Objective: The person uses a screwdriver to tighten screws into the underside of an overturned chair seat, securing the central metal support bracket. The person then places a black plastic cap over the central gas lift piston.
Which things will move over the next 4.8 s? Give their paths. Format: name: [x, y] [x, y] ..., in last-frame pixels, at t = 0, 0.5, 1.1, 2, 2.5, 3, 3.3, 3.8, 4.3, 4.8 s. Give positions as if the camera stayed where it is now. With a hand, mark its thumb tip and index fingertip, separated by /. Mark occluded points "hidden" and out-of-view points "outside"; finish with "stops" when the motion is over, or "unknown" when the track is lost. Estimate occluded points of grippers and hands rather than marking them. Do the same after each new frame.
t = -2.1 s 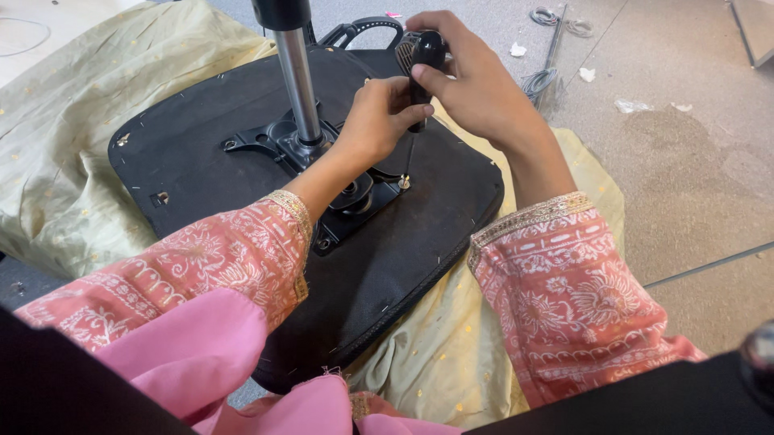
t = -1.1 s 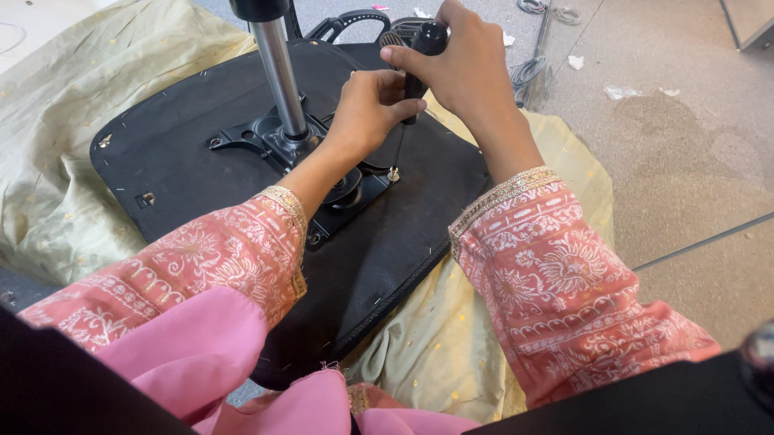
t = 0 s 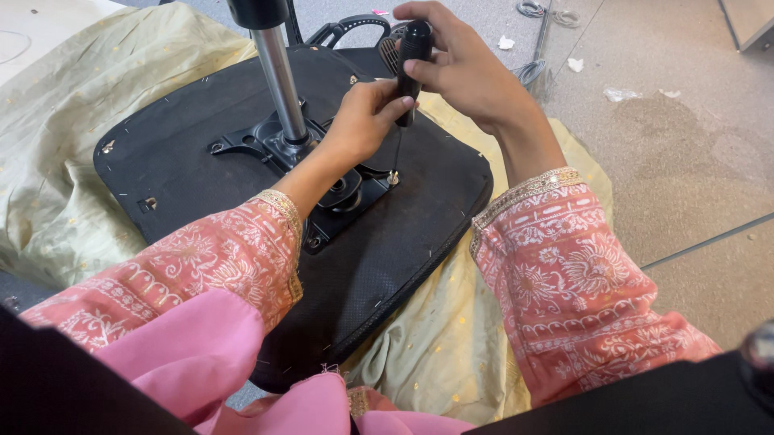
left hand: [410, 100]/[411, 99] [414, 99]/[410, 102] [413, 102]/[407, 91] [411, 101]/[413, 97] [411, 102]/[410, 102] [410, 103]/[410, 100] [414, 110]/[411, 106] [412, 109]/[409, 105] [405, 107]/[401, 112] [406, 105]/[403, 105]
right hand: [404, 67]/[400, 21] [388, 67]/[407, 30] [378, 64]/[415, 33] [399, 68]/[411, 36] [402, 71]/[402, 28] [395, 63]/[399, 23] [383, 66]/[428, 48] [395, 58]/[411, 20] [406, 61]/[400, 18] [381, 68]/[412, 32]

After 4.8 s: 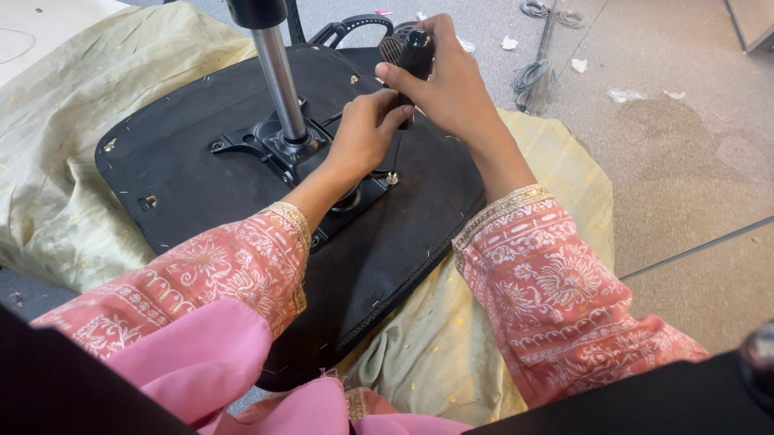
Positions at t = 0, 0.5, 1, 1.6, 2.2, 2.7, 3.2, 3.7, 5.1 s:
right hand: [384, 68]/[416, 32] [388, 61]/[428, 49] [394, 64]/[426, 31] [386, 67]/[425, 32] [390, 66]/[430, 36] [389, 64]/[418, 36] [395, 71]/[402, 32] [399, 74]/[400, 29] [383, 70]/[393, 26]

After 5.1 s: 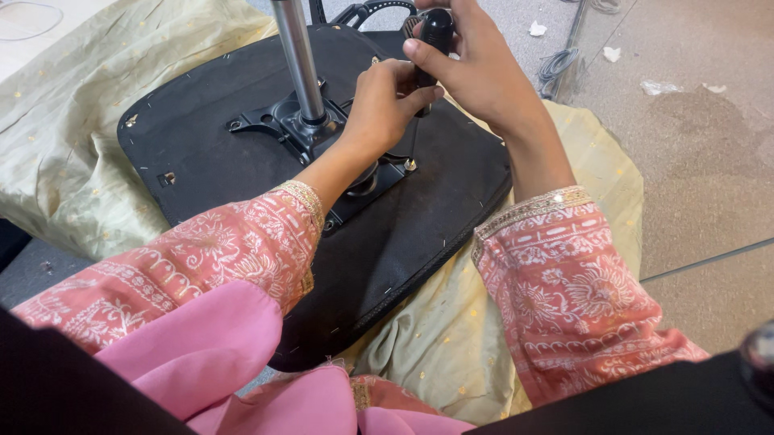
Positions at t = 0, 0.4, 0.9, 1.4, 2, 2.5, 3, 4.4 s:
right hand: [407, 52]/[420, 5] [411, 50]/[446, 13] [416, 62]/[432, 18] [424, 61]/[424, 12] [420, 60]/[426, 25] [419, 57]/[420, 18] [414, 60]/[419, 10] [396, 50]/[443, 18]

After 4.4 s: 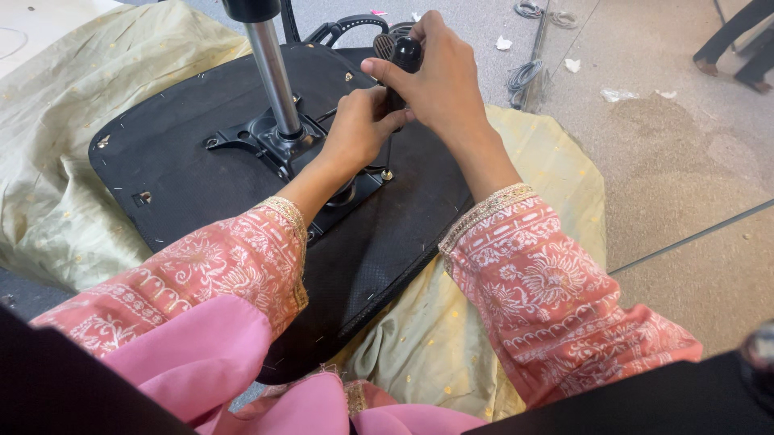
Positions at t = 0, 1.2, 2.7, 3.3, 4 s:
right hand: [371, 67]/[413, 37] [381, 69]/[398, 30] [380, 74]/[412, 38] [388, 84]/[393, 42] [384, 71]/[420, 44]

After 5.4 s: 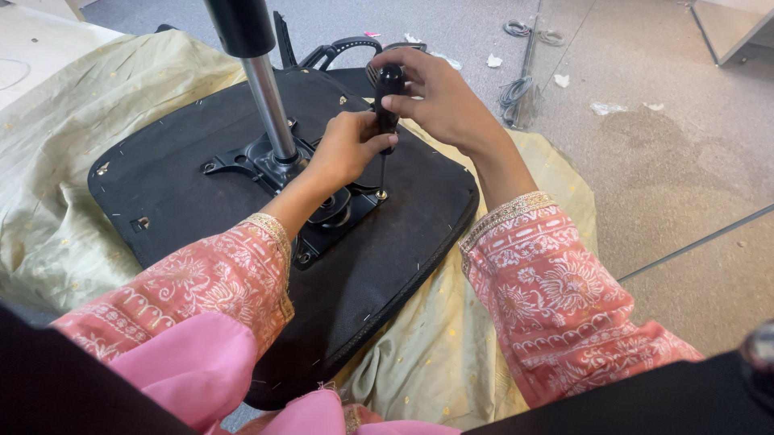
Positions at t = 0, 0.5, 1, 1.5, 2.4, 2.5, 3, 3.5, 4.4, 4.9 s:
right hand: [375, 107]/[380, 64] [371, 107]/[384, 71] [376, 104]/[374, 69] [376, 100]/[368, 72] [367, 101]/[368, 68] [370, 106]/[362, 78] [361, 103]/[377, 72] [364, 98]/[399, 88] [356, 113]/[371, 71] [357, 94]/[393, 77]

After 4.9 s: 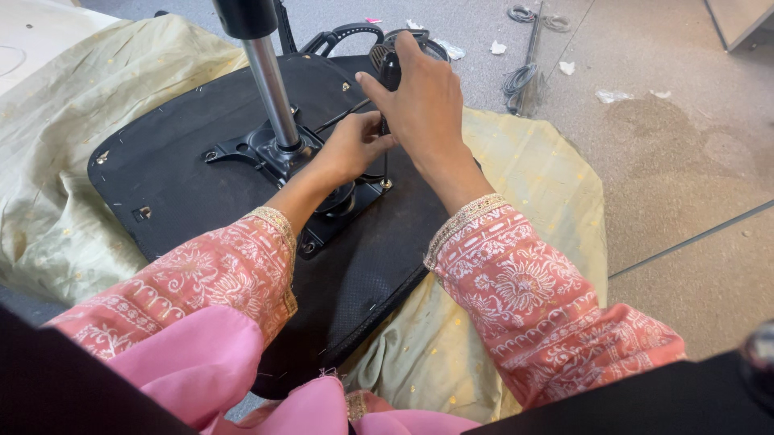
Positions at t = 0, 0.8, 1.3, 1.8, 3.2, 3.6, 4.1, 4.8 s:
black-handled screwdriver: [389, 104] [387, 110] [390, 108] [389, 105] [384, 103] [376, 113] [382, 114] [372, 117]
small brass screw: [387, 182] [386, 180] [386, 181] [386, 186] [387, 178] [393, 167] [392, 171] [391, 176]
left hand: [399, 139]/[395, 133] [398, 147]/[393, 138] [396, 134]/[394, 119] [394, 131]/[392, 120] [395, 139]/[394, 123] [391, 144]/[388, 134] [390, 140]/[389, 130] [384, 146]/[381, 146]
right hand: [364, 78]/[400, 61] [381, 110]/[371, 69] [388, 105]/[372, 71] [378, 97]/[383, 63] [368, 110]/[361, 47] [352, 117]/[352, 76] [348, 107]/[371, 75] [346, 121]/[351, 74]

